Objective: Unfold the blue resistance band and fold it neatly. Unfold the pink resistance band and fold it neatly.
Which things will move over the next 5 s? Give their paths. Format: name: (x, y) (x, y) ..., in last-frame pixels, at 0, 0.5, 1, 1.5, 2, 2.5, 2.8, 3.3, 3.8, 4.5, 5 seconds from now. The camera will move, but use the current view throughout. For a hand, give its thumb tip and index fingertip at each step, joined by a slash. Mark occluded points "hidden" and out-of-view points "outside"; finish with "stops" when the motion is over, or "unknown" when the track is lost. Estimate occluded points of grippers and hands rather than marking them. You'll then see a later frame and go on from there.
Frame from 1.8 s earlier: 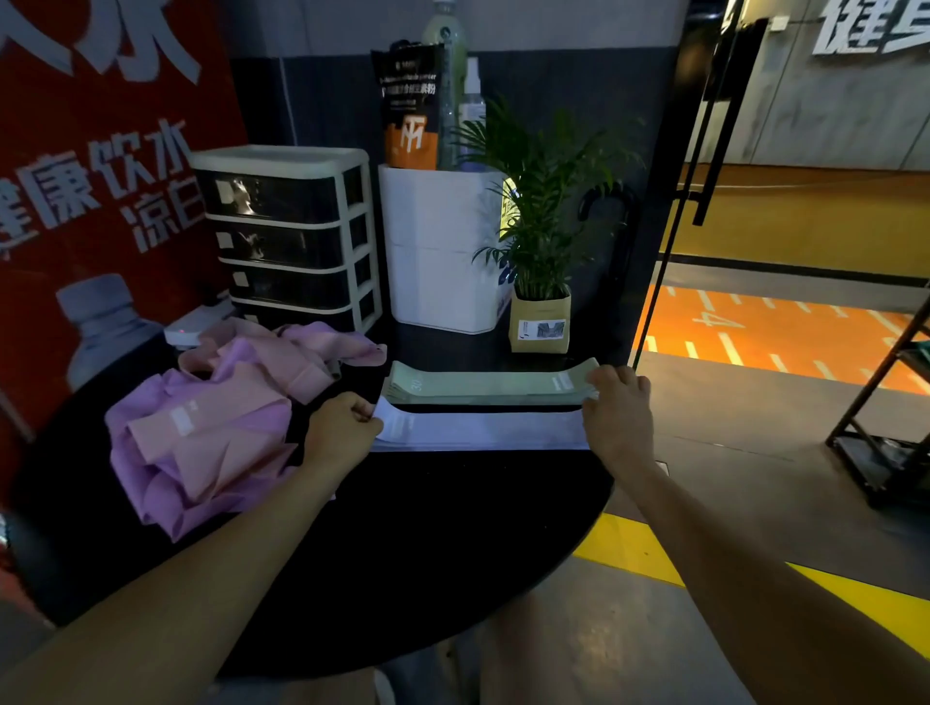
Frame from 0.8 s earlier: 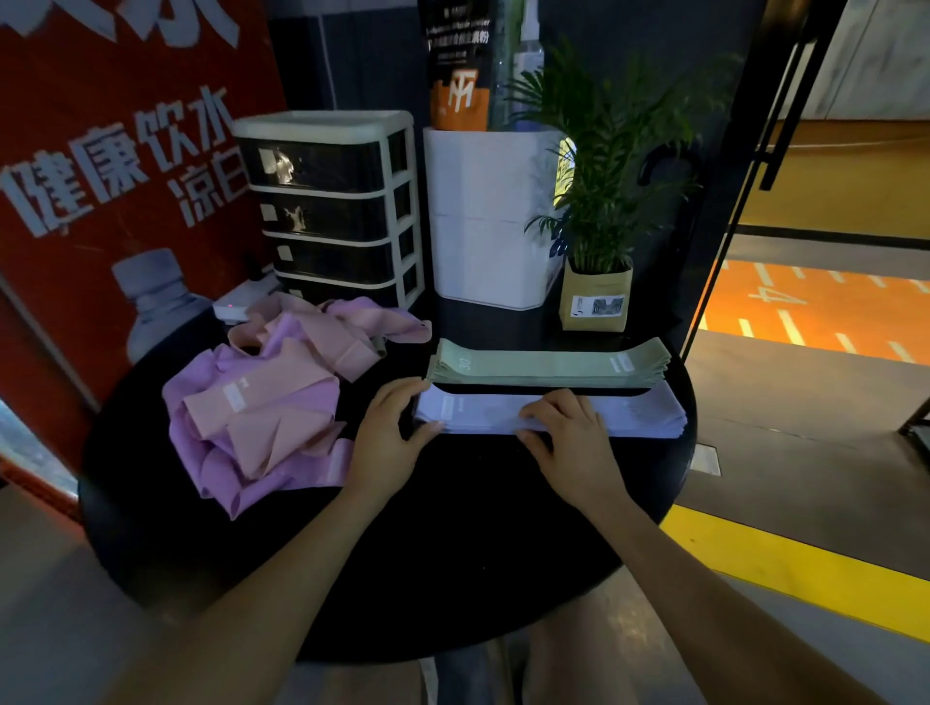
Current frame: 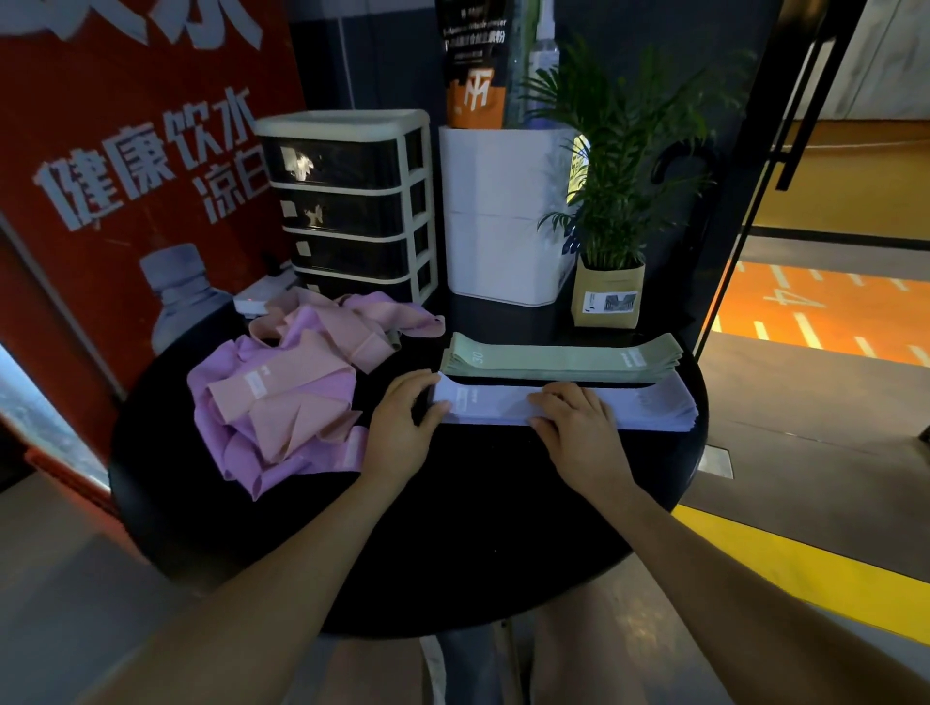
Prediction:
green resistance band: hidden hidden hidden hidden hidden hidden hidden (316, 333) (332, 331) (315, 242) (367, 250)
bunch of pink and purple bands: (294, 385) (300, 386) (305, 391) (302, 400) (283, 313) (288, 370) (294, 373) (294, 389) (283, 391) (260, 358) (300, 360)
left hand: (444, 401)/(438, 377) (339, 332)/(340, 313) (299, 329)/(289, 318) (270, 364)/(259, 354) (267, 252)/(265, 242) (250, 326)/(248, 329) (263, 361)/(265, 338) (285, 360)/(294, 351) (270, 338)/(268, 350) (271, 249)/(279, 236) (314, 146)/(324, 130)
right hand: (536, 416)/(532, 399) (442, 331)/(434, 318) (381, 309)/(403, 292) (342, 312)/(337, 295) (323, 191)/(304, 173) (322, 348)/(292, 344) (351, 294)/(334, 292) (335, 347)/(322, 348) (341, 344)/(348, 339) (318, 209)/(322, 198) (352, 156)/(359, 148)

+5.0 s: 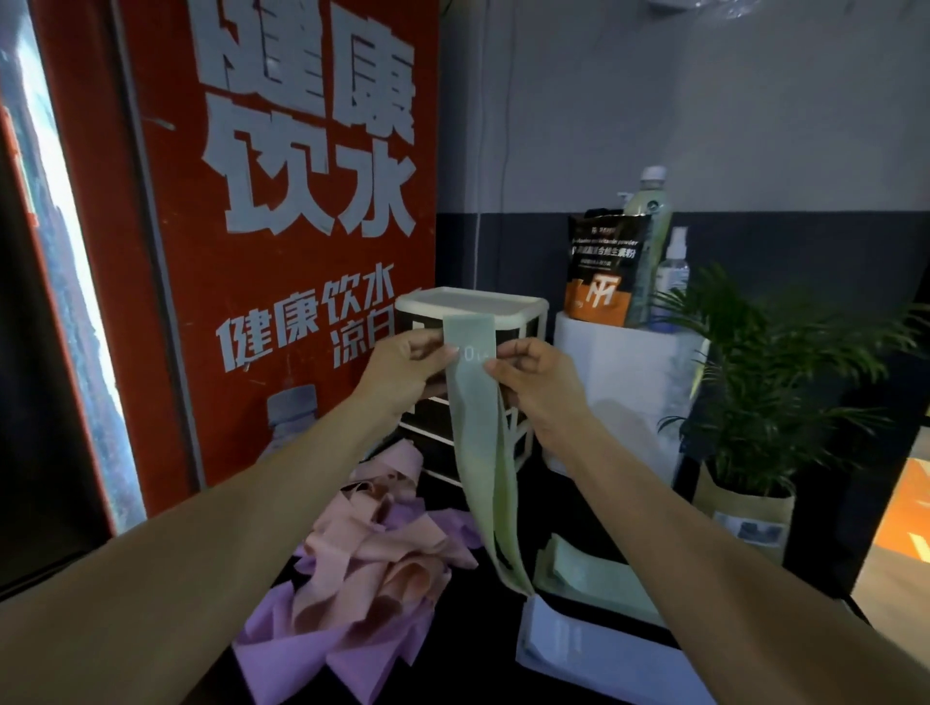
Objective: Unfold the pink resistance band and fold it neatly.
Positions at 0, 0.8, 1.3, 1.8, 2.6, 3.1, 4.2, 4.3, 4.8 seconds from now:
green resistance band: (482, 451) (538, 416) (615, 447) (679, 582) (667, 594) (667, 598) (663, 596) (664, 598) (676, 591)
left hand: (452, 348)/(463, 335) (543, 272)/(545, 267) (526, 356)/(529, 349) (554, 527)/(562, 527) (544, 550)/(546, 551) (569, 591)/(571, 520) (558, 599)/(562, 527) (559, 594)/(562, 529) (526, 551)/(529, 509)
right hand: (484, 361)/(492, 353) (542, 406)/(540, 385) (719, 538)/(741, 541) (825, 575)/(819, 562) (831, 603)/(815, 577) (666, 623)/(659, 546) (624, 625)/(621, 547) (630, 629)/(628, 550) (580, 576)/(582, 523)

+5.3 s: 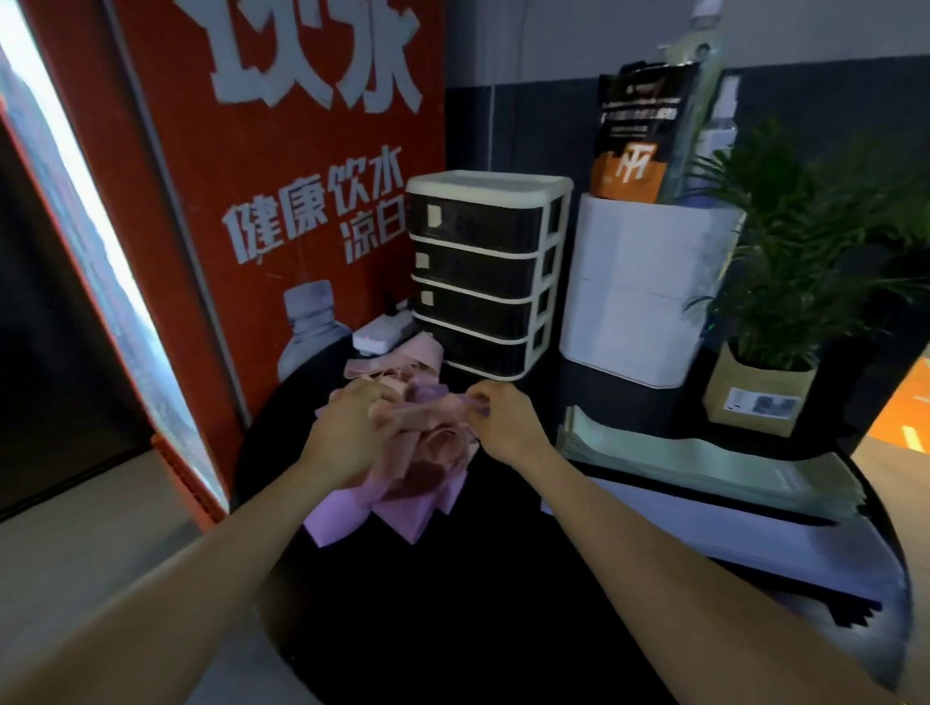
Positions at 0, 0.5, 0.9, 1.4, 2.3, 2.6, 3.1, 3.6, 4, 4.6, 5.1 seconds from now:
pink resistance band: (429, 414) (422, 358) (465, 299) (526, 280) (584, 576) (606, 607) (628, 584) (657, 586) stops
pink resistance band: hidden hidden hidden hidden hidden hidden hidden hidden hidden (453, 444) (437, 402)
bunch of pink and purple bands: (404, 465) (391, 448) (392, 461) (392, 461) (392, 461) (392, 461) (392, 461) (392, 461) (392, 461) (391, 477) (385, 477)
left hand: (401, 419)/(399, 404) (402, 397)/(400, 388) (402, 352)/(405, 350) (489, 324)/(470, 335) (468, 554)/(454, 544) (480, 545)/(477, 547) (479, 528)/(481, 508) (528, 559)/(535, 550) (515, 565)/(526, 553) (409, 452)/(411, 440) (390, 431)/(393, 420)
right hand: (463, 405)/(466, 402) (458, 328)/(450, 322) (516, 222)/(502, 218) (601, 196)/(588, 198) (791, 622)/(783, 634) (811, 657)/(809, 681) (870, 646)/(849, 633) (847, 642)/(840, 604) (745, 607)/(722, 596) (476, 444)/(472, 431) (461, 377)/(454, 386)

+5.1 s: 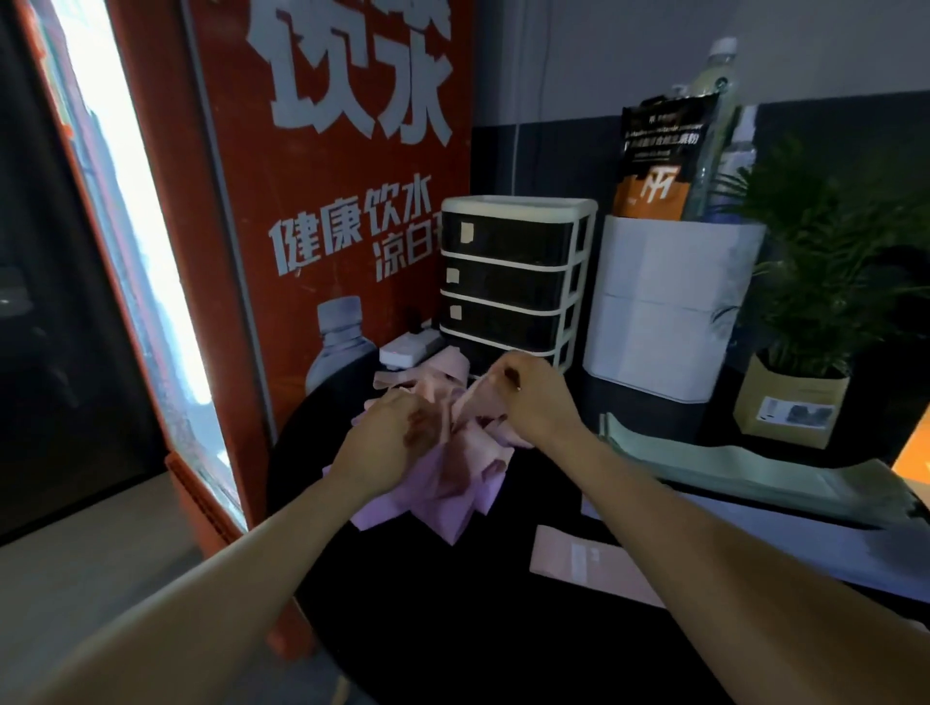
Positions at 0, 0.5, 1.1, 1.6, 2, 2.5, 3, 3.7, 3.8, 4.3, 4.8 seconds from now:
pink resistance band: (477, 400) (518, 348) (569, 344) (598, 356) (606, 361) (571, 371) (488, 452) (463, 538) (474, 546) (443, 514) (462, 526)
purple resistance band: hidden (515, 422) (515, 422) (515, 422) (515, 422) (512, 527) (435, 511) (462, 404) (464, 404) (484, 298) (506, 416)
bunch of pink and purple bands: (433, 465) (415, 448) stops
left hand: (429, 428)/(432, 418) (480, 349)/(478, 348) (574, 279)/(580, 281) (617, 292)/(610, 284) (582, 354)/(564, 381) (480, 472)/(462, 465) (381, 393)/(401, 398) (354, 487)/(376, 480) (355, 467)/(382, 461) (342, 414)/(363, 407) (355, 463)/(379, 450)
right hand: (502, 374)/(494, 384) (555, 286)/(548, 295) (623, 253)/(621, 268) (634, 243)/(620, 241) (685, 235)/(670, 235) (705, 282)/(690, 266) (578, 396)/(565, 393) (459, 467)/(451, 461) (456, 450)/(447, 447) (522, 251)/(512, 255) (494, 472)/(485, 470)

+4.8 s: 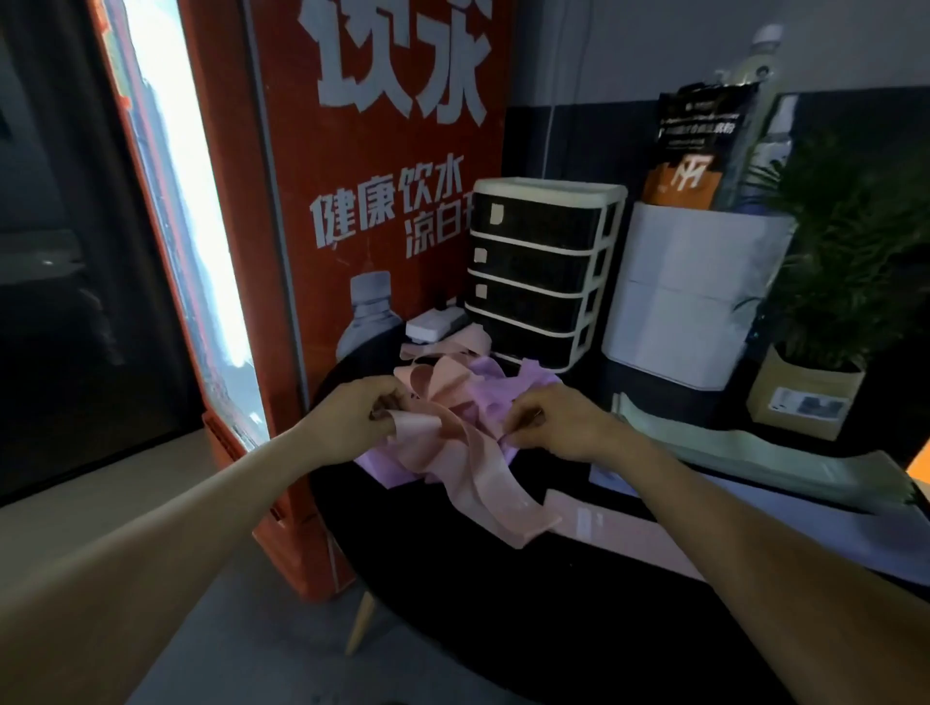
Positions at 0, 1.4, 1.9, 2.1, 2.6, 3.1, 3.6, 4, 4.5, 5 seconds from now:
pink resistance band: (480, 483) (613, 574) (704, 577) (744, 558) (742, 582) (740, 584) (740, 584) (740, 586) (676, 546) (676, 546)
left hand: (386, 421)/(408, 411) (531, 507)/(527, 514) (746, 553)/(750, 511) (625, 563)/(633, 543) (565, 487)/(557, 479) (557, 500)/(550, 491) (557, 498)/(556, 490) (549, 501)/(560, 482) (538, 470)/(548, 463) (443, 386)/(439, 370)
right hand: (512, 437)/(503, 435) (739, 500)/(738, 513) (820, 502)/(811, 470) (879, 533)/(881, 504) outside/(920, 600) (913, 624)/(903, 568) (703, 561)/(693, 537) (698, 562)/(682, 540) (653, 505)/(641, 486) (498, 393)/(488, 383)

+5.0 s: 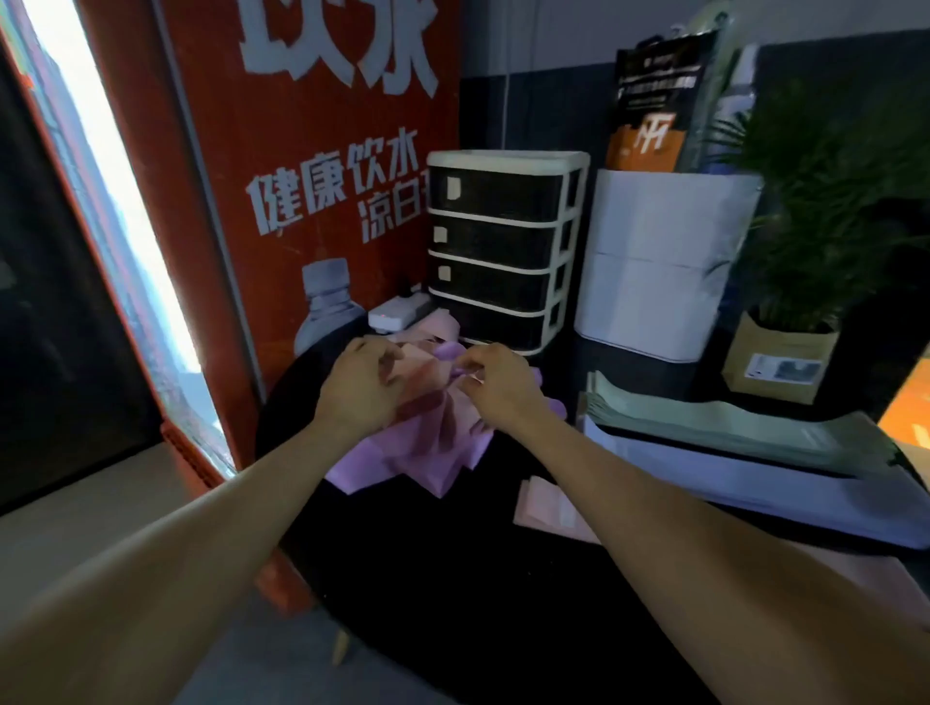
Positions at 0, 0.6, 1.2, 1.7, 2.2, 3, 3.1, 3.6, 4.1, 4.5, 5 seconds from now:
pink resistance band: (424, 381) (403, 342) (436, 291) (455, 302) (488, 279) (426, 349) (427, 361) (448, 361) (461, 373) (467, 398) (492, 376)
left hand: (405, 377)/(399, 359) (382, 317)/(392, 307) (437, 201)/(447, 195) (482, 211)/(490, 209) (435, 262)/(438, 262) (435, 190)/(466, 187) (440, 193)/(468, 192) (454, 244)/(460, 247) (458, 327)/(438, 334) (479, 279)/(474, 296) (489, 271)/(485, 256)
right hand: (464, 380)/(453, 370) (429, 343)/(431, 321) (481, 277)/(471, 247) (470, 322)/(470, 279) (558, 263)/(560, 262) (496, 197)/(496, 178) (492, 193)/(487, 194) (522, 190)/(510, 197) (561, 244)/(557, 257) (478, 320)/(483, 302) (500, 240)/(496, 240)

